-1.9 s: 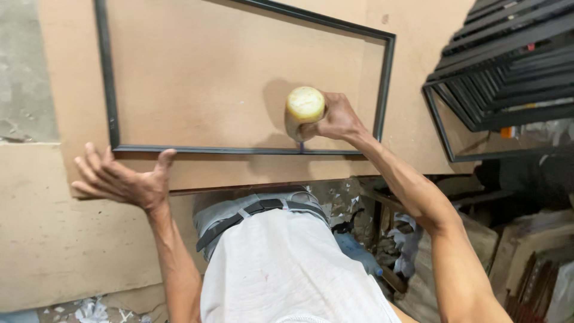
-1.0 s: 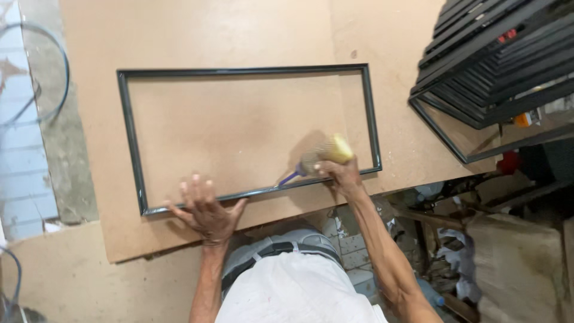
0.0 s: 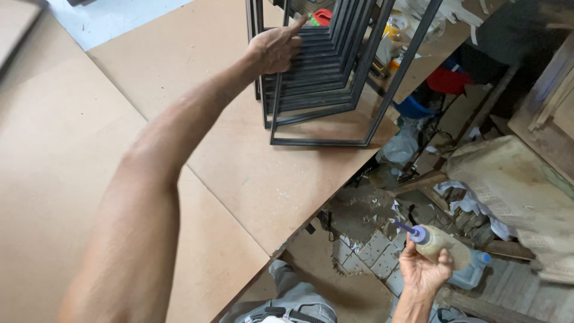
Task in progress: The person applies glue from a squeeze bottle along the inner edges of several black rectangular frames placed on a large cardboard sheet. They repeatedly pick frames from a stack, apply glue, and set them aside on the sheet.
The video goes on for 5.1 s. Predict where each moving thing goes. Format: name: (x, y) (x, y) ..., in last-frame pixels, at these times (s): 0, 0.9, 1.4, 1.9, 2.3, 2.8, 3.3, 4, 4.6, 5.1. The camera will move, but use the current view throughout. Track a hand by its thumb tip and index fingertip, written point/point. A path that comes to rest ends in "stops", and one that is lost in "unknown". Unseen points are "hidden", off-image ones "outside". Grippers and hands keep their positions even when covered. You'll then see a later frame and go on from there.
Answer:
glue squeeze bottle with purple nozzle: (439, 247) (270, 162) (31, 298) (58, 312) (11, 289) outside (129, 153) (195, 160) (254, 191) outside
black rectangular frame: (345, 54) (112, 240) (86, 254) (112, 252) stops
left hand: (264, 60)/(271, 60) (192, 268)/(184, 251) outside outside outside outside outside outside outside outside
right hand: (440, 253)/(439, 240) (274, 172)/(262, 150) (39, 303)/(47, 296) (66, 319)/(59, 312) (20, 302)/(3, 281) outside (121, 168)/(120, 142) (194, 168)/(180, 145) (252, 203)/(245, 179) outside/(55, 314)

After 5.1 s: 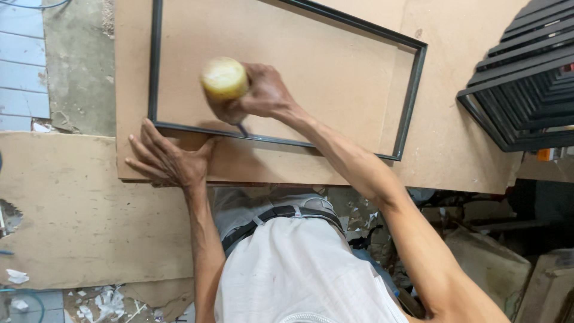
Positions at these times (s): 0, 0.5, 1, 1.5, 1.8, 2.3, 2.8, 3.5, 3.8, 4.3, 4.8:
glue squeeze bottle with purple nozzle: (225, 88) (245, 90) (432, 148) (430, 228) (433, 256) (501, 243) (441, 107) (234, 47) (226, 55) outside outside
black rectangular frame: (283, 76) (283, 76) (282, 71) outside outside outside outside outside hidden hidden hidden
black rectangular frame: hidden hidden outside outside outside outside (291, 67) (294, 65) (291, 68) stops
left hand: (221, 132)/(144, 122) (221, 134)/(142, 126) (290, 130)/(286, 91) (486, 53)/(517, 58) (546, 58)/(554, 42) (346, 133)/(363, 132) (300, 142)/(301, 121) (208, 100)/(157, 92) (212, 106)/(161, 96) (215, 115)/(167, 106) (209, 116)/(161, 108)
right hand: (230, 107)/(224, 72) (239, 108)/(241, 88) (422, 150)/(427, 144) (437, 231)/(432, 218) (443, 258)/(445, 247) (495, 247)/(501, 235) (436, 115)/(439, 105) (236, 59)/(234, 49) (227, 68)/(225, 55) outside outside

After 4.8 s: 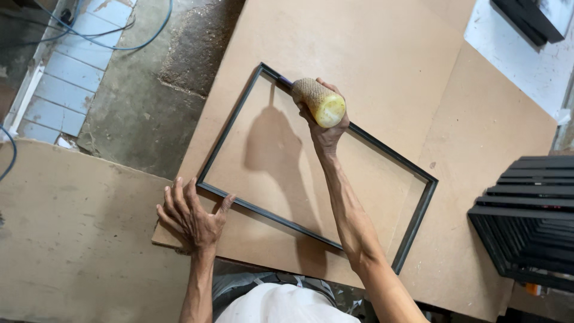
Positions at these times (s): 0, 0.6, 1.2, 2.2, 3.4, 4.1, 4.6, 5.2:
glue squeeze bottle with purple nozzle: (317, 101) (445, 190) (410, 238) (253, 165) outside outside outside (399, 217)
black rectangular frame: hidden hidden hidden hidden outside (557, 239) (324, 219) (324, 165)
left hand: (234, 198)/(193, 180) (204, 189)/(161, 175) (200, 190)/(158, 179) (231, 202)/(182, 173) (451, 193)/(475, 198) (446, 247)/(457, 243) (336, 282)/(343, 274) (254, 198)/(212, 185)
right hand: (298, 106)/(323, 84) (433, 186)/(448, 184) (399, 234)/(423, 226) (250, 183)/(254, 156) outside outside outside (394, 221)/(398, 214)

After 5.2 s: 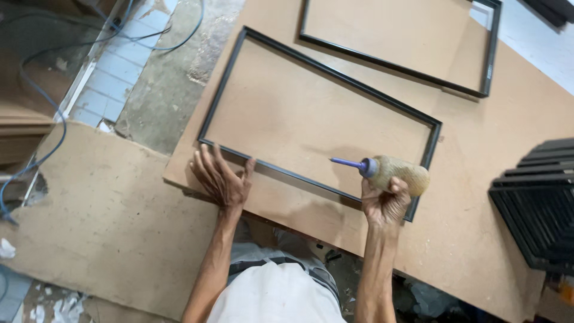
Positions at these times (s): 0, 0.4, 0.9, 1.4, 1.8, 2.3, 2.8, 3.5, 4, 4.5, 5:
glue squeeze bottle with purple nozzle: (396, 176) (285, 113) (274, 119) (313, 33) (330, 68) (469, 151) (421, 185) (388, 200) (213, 91) (383, 196) (454, 319)
black rectangular frame: (321, 126) (315, 122) (318, 126) (318, 126) (318, 126) (318, 126) (318, 126) (318, 126) (318, 126) (325, 130) (397, 43)
left hand: (254, 159)/(215, 142) (246, 147)/(199, 133) (250, 153)/(205, 140) (251, 160)/(207, 145) (246, 159)/(199, 143) (225, 161)/(180, 143) (218, 162)/(176, 143) (233, 154)/(187, 133) (254, 161)/(195, 131) (279, 177)/(263, 139) (412, 138)/(439, 124)
right hand: (391, 180)/(395, 175) (284, 123)/(284, 119) (271, 127)/(272, 116) (305, 41)/(310, 27) (311, 73)/(335, 50) (452, 146)/(470, 144) (408, 184)/(429, 169) (378, 211)/(388, 187) (207, 110)/(219, 78) (375, 203)/(381, 192) outside

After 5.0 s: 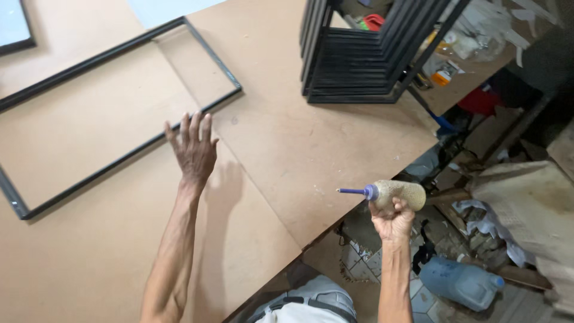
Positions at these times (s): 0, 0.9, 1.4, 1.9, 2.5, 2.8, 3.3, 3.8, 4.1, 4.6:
glue squeeze bottle with purple nozzle: (396, 195) (494, 208) (307, 147) (125, 219) (140, 246) (120, 231) (95, 177) (189, 153) (279, 119) (285, 160)
black rectangular frame: (112, 112) (98, 76) stops
black rectangular frame: (377, 36) (327, 61) (181, 201) (176, 218) stops
left hand: (218, 140)/(211, 116) (285, 146)/(279, 140) (241, 256)/(232, 237) (142, 300)/(109, 306) (138, 306)/(108, 318) (145, 306)/(115, 320) (149, 310)/outside (142, 314)/outside outside outside
right hand: (397, 201)/(400, 207) (490, 219)/(491, 223) (306, 159)/(304, 145) (131, 226)/(127, 225) (146, 252)/(140, 244) (125, 243)/(111, 226) (95, 188)/(86, 170) (181, 164)/(182, 141) (268, 124)/(276, 114) (276, 167)/(277, 143)

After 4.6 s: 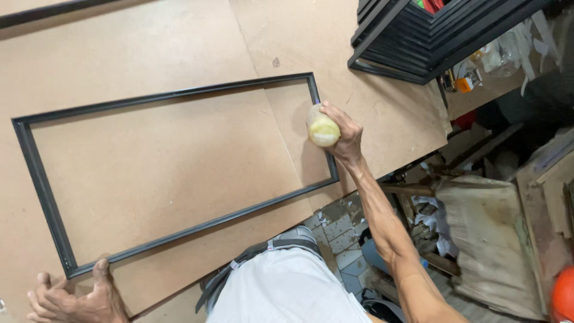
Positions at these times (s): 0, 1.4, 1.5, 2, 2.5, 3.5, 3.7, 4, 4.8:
glue squeeze bottle with purple nozzle: (323, 127) (68, 209) (93, 202) (332, 163) (341, 154) (274, 192) (273, 195) (274, 197) (405, 199)
black rectangular frame: (184, 161) (184, 161) (184, 161) (204, 146) outside stops
left hand: (110, 258)/(58, 279) (149, 233)/(86, 252) (152, 234)/(80, 253) (224, 225)/(186, 202) (305, 170)/(292, 141) (277, 181)/(253, 186) (277, 188)/(254, 188) (276, 193)/(252, 192) (365, 110)/(385, 85)
right hand: (310, 131)/(322, 106) (78, 228)/(69, 194) (98, 221)/(83, 189) (329, 172)/(331, 158) (349, 157)/(334, 149) (272, 205)/(275, 174) (273, 212)/(270, 180) (273, 218)/(264, 188) (411, 204)/(406, 185)

